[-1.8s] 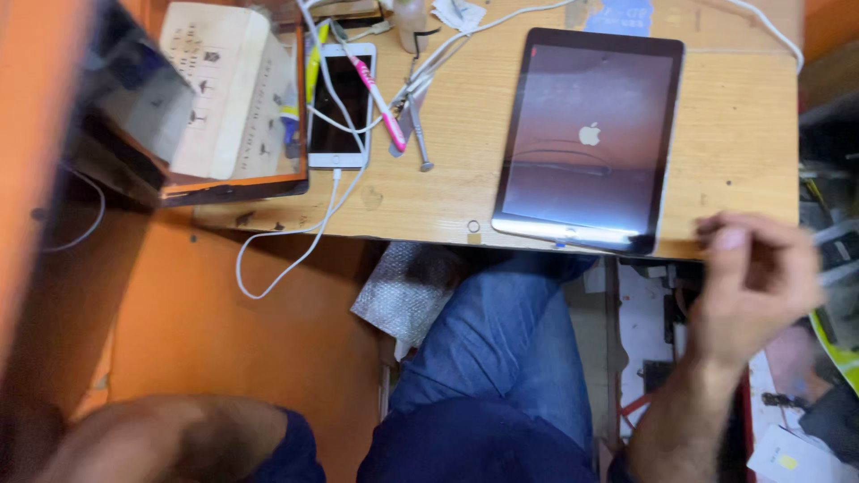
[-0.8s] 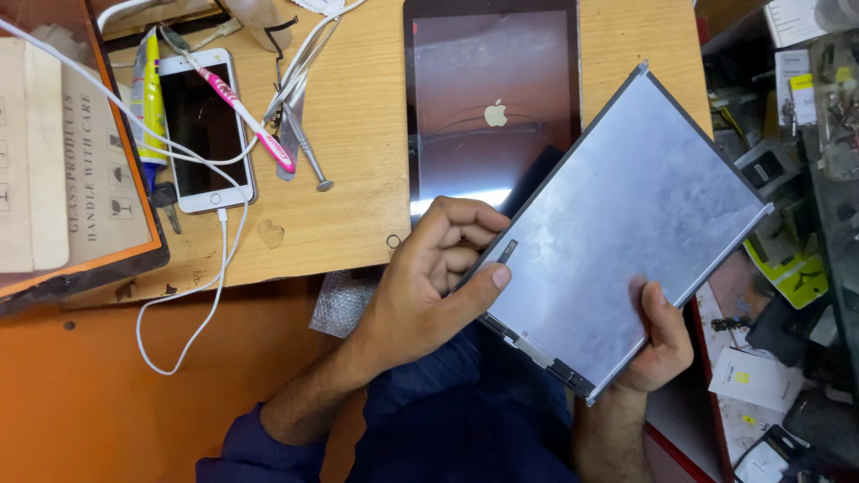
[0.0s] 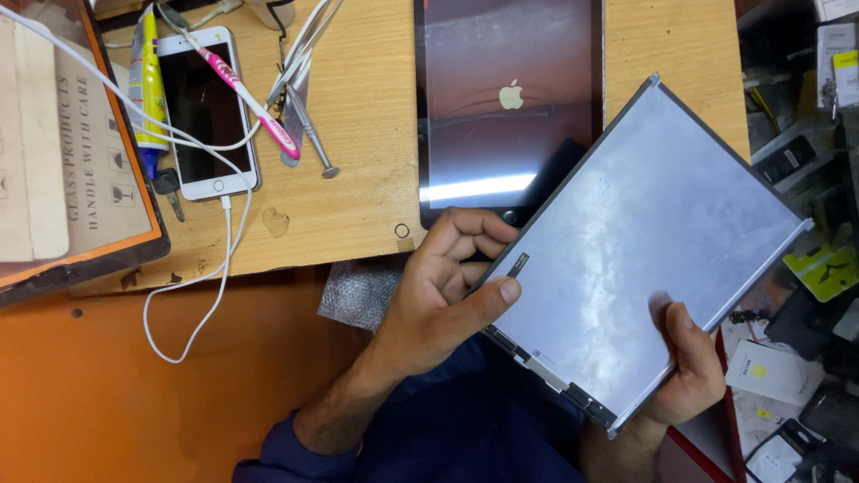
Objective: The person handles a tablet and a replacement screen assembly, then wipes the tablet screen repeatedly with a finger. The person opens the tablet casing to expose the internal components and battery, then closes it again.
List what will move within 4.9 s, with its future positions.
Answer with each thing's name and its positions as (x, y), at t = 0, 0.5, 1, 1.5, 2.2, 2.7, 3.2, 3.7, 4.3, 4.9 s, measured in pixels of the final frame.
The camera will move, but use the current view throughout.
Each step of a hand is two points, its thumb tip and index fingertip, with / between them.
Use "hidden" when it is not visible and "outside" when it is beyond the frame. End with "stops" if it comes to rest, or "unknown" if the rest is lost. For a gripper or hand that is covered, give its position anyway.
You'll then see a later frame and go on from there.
silver-backed tablet LCD panel: (638, 258) (659, 256) (682, 269) (672, 275) (659, 274) (663, 277) (673, 283) (667, 282) (588, 277) (45, 125)
left hand: (513, 286)/(513, 235) (530, 303)/(524, 251) (538, 310)/(526, 254) (534, 301)/(523, 252) (542, 312)/(532, 267) (537, 305)/(528, 266) (533, 302)/(528, 268) (516, 370)/(495, 297) (432, 392)/(444, 400) (61, 277)/outside
right hand: (687, 319)/(647, 300) (698, 338)/(651, 316) (707, 363)/(671, 333) (698, 360)/(664, 335) (696, 354)/(645, 317) (721, 369)/(692, 309) (721, 390)/(696, 345) (722, 365)/(674, 310) (649, 305)/(646, 269) (667, 190)/(652, 173)

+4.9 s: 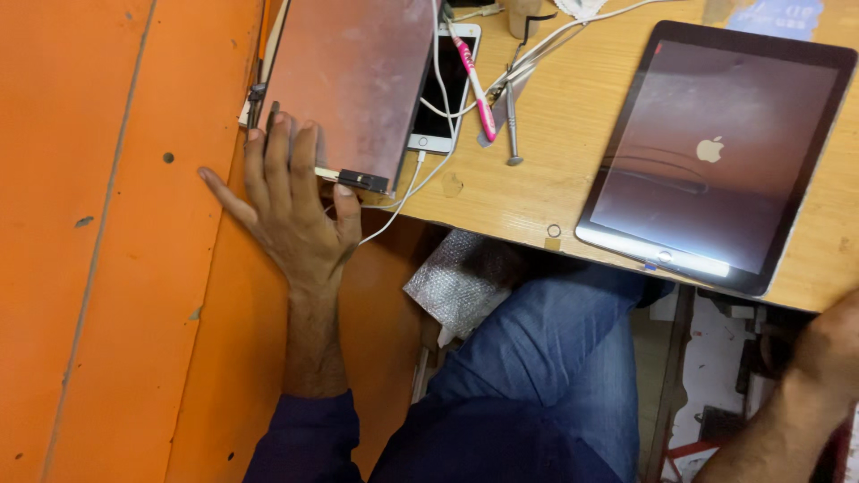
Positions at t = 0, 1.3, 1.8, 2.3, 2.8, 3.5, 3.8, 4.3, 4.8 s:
left hand: (334, 176)/(310, 129) (743, 17)/(723, 9) (713, 26)/(697, 29) (704, 25)/(678, 32) (703, 41)/(681, 42) (716, 46)/(715, 26) (730, 63)/(722, 41) (725, 54)/(695, 35) (747, 43)/(707, 37)
right hand: outside/(850, 278) outside outside outside outside (812, 453)/(818, 467) (769, 390)/(767, 392) (686, 417)/(670, 429) (669, 417)/(652, 428)

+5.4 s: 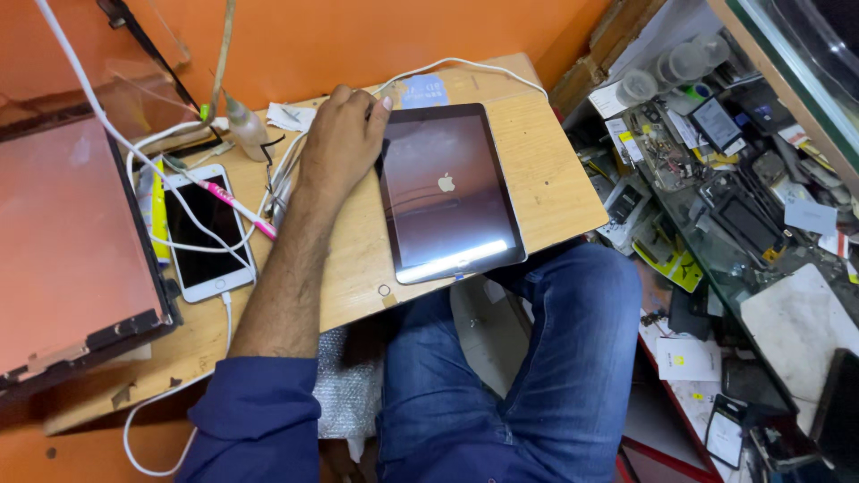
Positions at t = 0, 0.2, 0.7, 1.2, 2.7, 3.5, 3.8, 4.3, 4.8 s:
left hand: (386, 100)/(372, 110) (375, 101)/(369, 108) (369, 117)/(376, 107) (368, 115)/(375, 106) (385, 148)/(386, 115) stops
right hand: (566, 390)/(561, 404) (598, 382)/(590, 394) (779, 291)/(760, 286) (473, 67)/(493, 90) (483, 68)/(488, 86) (486, 80)/(482, 85) (481, 79)/(479, 90) stops

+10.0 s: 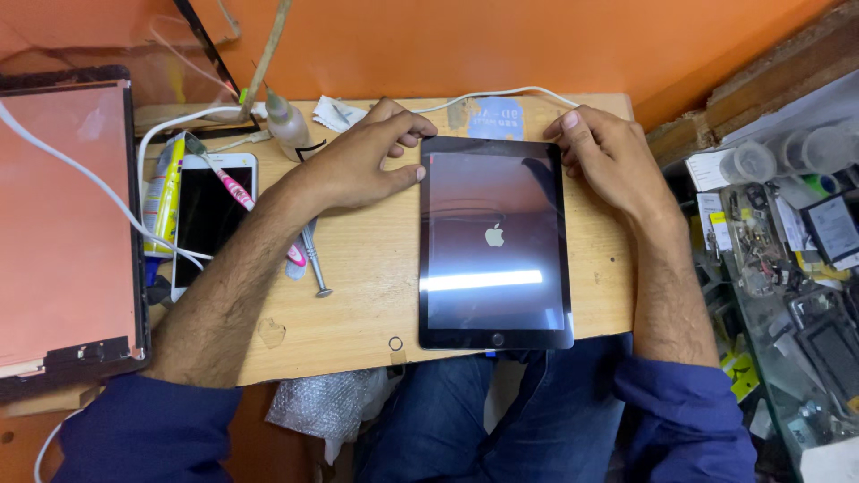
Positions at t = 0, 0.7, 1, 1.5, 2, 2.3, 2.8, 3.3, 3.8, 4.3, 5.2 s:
right hand: (568, 113)/(555, 133) (567, 113)/(557, 133) (567, 115)/(556, 133) (569, 116)/(556, 134) (568, 114)/(555, 133) (569, 110)/(555, 132) (568, 115)/(555, 135) (569, 117)/(555, 136) (566, 116)/(553, 136) (566, 116)/(554, 135) (546, 322)/(540, 316)

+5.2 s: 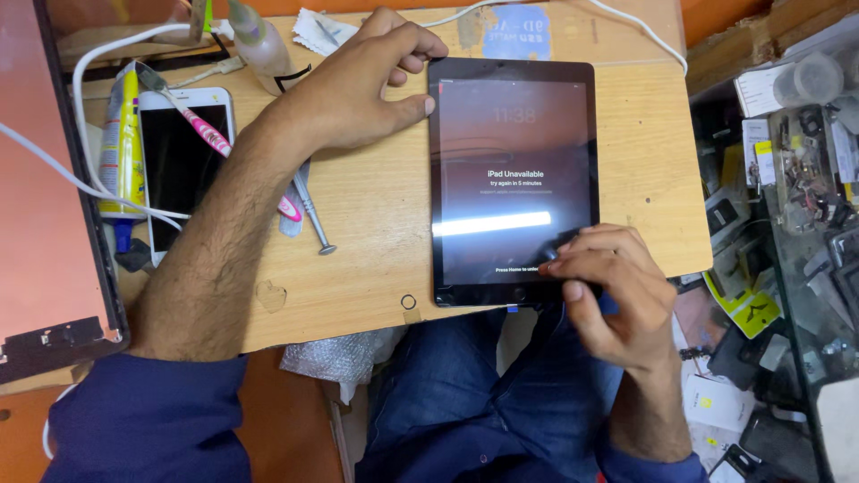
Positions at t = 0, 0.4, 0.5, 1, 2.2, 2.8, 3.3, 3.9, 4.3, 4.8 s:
right hand: (576, 275)/(569, 268) (579, 255)/(565, 233) (598, 224)/(583, 202) (627, 168)/(614, 165) (616, 162)/(610, 158) (613, 170)/(613, 155) (611, 173)/(611, 159) (616, 168)/(610, 161) (622, 96)/(615, 97) (577, 16)/(575, 59)

